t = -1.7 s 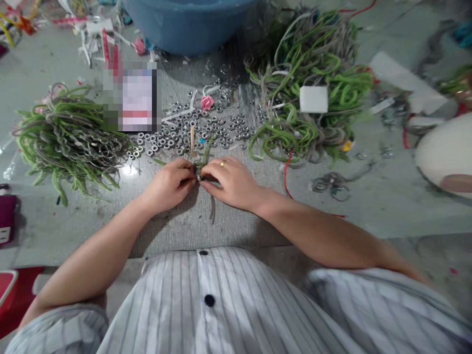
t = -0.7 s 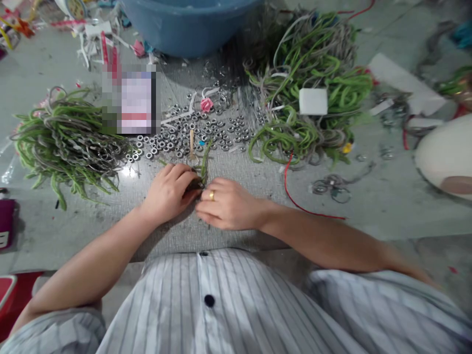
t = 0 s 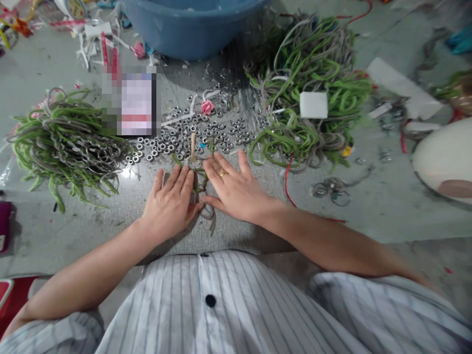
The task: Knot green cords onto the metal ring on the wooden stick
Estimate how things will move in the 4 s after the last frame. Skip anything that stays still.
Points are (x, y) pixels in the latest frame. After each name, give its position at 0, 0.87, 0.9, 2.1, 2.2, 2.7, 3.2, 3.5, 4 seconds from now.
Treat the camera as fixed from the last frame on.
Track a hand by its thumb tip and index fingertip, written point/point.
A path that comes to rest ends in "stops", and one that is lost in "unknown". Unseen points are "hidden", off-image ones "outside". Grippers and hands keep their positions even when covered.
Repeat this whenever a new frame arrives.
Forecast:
grey cord: (208, 211) (205, 200) (205, 200) (196, 204) (197, 204) (197, 204) (198, 201) (196, 197) (195, 197)
silver hex nut: hidden (201, 173) (201, 173) (194, 174) stops
left hand: (201, 200)/(194, 174) (190, 200)/(168, 165) (189, 200)/(166, 165) (177, 181)/(186, 171) (175, 183)/(183, 173) (177, 181)/(184, 179) (190, 186)/(179, 180) (185, 186)/(177, 187) (180, 192)/(175, 192)
right hand: (200, 194)/(201, 164) (206, 190)/(226, 155) (207, 190)/(226, 154) (204, 175)/(202, 177) (205, 174)/(202, 177) (205, 176)/(201, 176) (201, 182)/(204, 182) (202, 186)/(207, 187) (202, 189)/(207, 189)

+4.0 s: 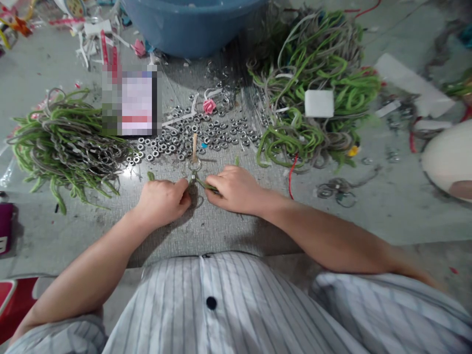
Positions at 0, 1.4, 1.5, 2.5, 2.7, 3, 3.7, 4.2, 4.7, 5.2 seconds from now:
grey cord: (197, 198) (200, 184) (200, 183) (189, 217) stops
left hand: (182, 193)/(177, 193) (186, 206)/(170, 184) (188, 213)/(171, 185) (179, 183)/(188, 178) (178, 184)/(188, 178) (180, 184)/(189, 174) (178, 183)/(192, 177) (177, 184)/(191, 178) (179, 187)/(198, 178) (185, 188)/(194, 178)
right hand: (204, 189)/(209, 189) (201, 198)/(210, 177) (200, 203)/(211, 176) (204, 180)/(200, 179) (203, 182)/(201, 181) (206, 180)/(200, 177) (207, 186)/(198, 183) (208, 187)/(200, 189) (207, 190)/(199, 192) (210, 187)/(198, 189)

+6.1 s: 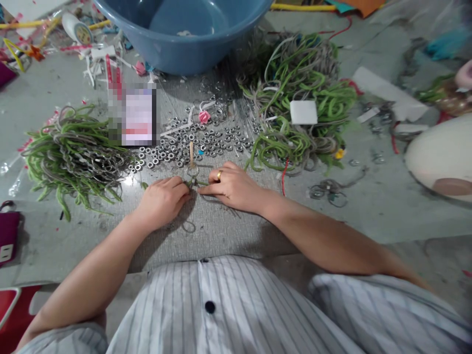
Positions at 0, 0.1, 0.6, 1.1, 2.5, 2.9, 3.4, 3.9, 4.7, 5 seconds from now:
grey cord: (188, 223) (188, 223) (206, 199) (205, 200) (207, 200) (207, 200) (189, 225) (189, 224) (189, 225) (207, 200)
silver hex nut: hidden hidden hidden (217, 152) (199, 192) (199, 192) (199, 191) (196, 194) (195, 189) (193, 188)
left hand: (187, 194)/(182, 198) (189, 194)/(183, 198) (190, 191)/(176, 201) (185, 191)/(185, 192) (177, 190)/(189, 187) (175, 186)/(184, 185) (185, 197)/(192, 195) (186, 196)/(194, 195) (182, 194)/(192, 191) (181, 192)/(188, 188)
right hand: (208, 189)/(198, 193) (207, 190)/(198, 193) (221, 153)/(211, 145) (222, 154)/(212, 155) (212, 174)/(203, 173) (247, 169)/(234, 168) (198, 197)/(201, 191) (194, 196)/(202, 191) (196, 189)/(206, 185) (242, 169)/(231, 163)

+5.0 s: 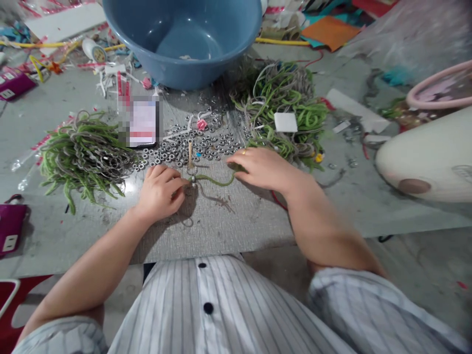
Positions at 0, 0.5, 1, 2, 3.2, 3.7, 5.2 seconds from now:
grey cord: (204, 197) (206, 198) (189, 218) stops
silver hex nut: (192, 184) (196, 186) (200, 192) (200, 190) (195, 185) stops
left hand: (181, 188)/(187, 185) (194, 190)/(191, 185) (200, 195)/(197, 188) (194, 192)/(195, 195) (194, 187)/(195, 188) (189, 187)/(188, 188) (195, 187)/(194, 189)
right hand: (236, 170)/(226, 165) (216, 168)/(216, 157) (205, 179)/(206, 170) (204, 194)/(190, 173) (198, 185)/(195, 186) (205, 180)/(204, 183) (199, 188)/(199, 188)

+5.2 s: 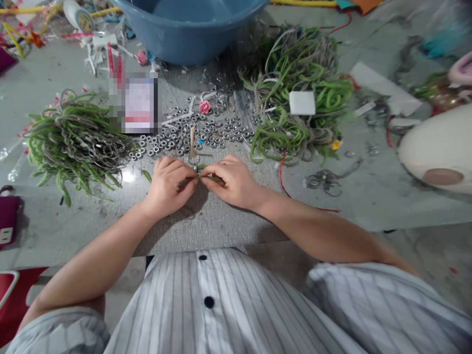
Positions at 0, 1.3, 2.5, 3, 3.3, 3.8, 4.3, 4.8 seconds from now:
green cord: (198, 170) (198, 168) (200, 170) (200, 169) (200, 169) (200, 168) (197, 171) (186, 173)
left hand: (196, 178)/(195, 180) (195, 176)/(184, 189) (187, 177)/(189, 179) (190, 177)/(192, 178) (191, 178)/(191, 178) (191, 177)/(192, 176) (192, 177)/(189, 182) (167, 174)/(167, 176)
right hand: (201, 179)/(200, 179) (199, 182)/(197, 183) (207, 174)/(208, 179) (209, 173)/(210, 177) (205, 175)/(206, 179) (201, 175)/(203, 179) (197, 182)/(196, 174) (199, 180)/(197, 175)

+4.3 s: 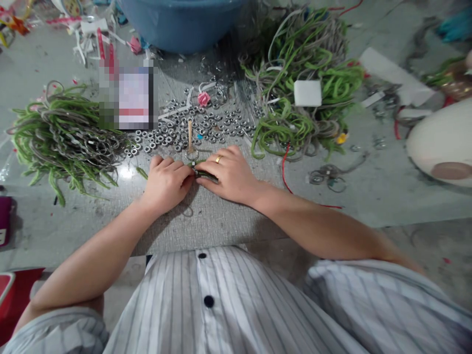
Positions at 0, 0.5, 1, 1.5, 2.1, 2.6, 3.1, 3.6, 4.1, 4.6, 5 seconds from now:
green cord: (195, 168) (183, 171) (180, 176) (162, 184) (191, 167) (188, 176) (193, 176) (196, 172) stops
grey cord: (187, 209) (182, 201) (182, 203) (181, 208) (182, 210) (186, 213) stops
silver hex nut: hidden hidden hidden hidden (149, 146) (186, 161) (190, 161) (198, 165) (200, 168) stops
left hand: (190, 174)/(187, 179) (164, 172)/(164, 174) (152, 185)/(153, 187) (141, 182)/(153, 173) (148, 151)/(149, 144) (188, 161)/(188, 158) (181, 170)/(190, 149) (191, 172)/(200, 164) (196, 170)/(198, 174) (192, 171)/(194, 175) (194, 173)/(198, 178)
right hand: (195, 179)/(195, 171) (198, 178)/(196, 172) (198, 177)/(196, 173) (180, 200)/(170, 183) (178, 211)/(171, 195) (191, 180)/(185, 169) (196, 171)/(195, 170) (199, 171)/(201, 172) (201, 171)/(202, 175) (197, 168)/(199, 171) (197, 169)/(203, 175)

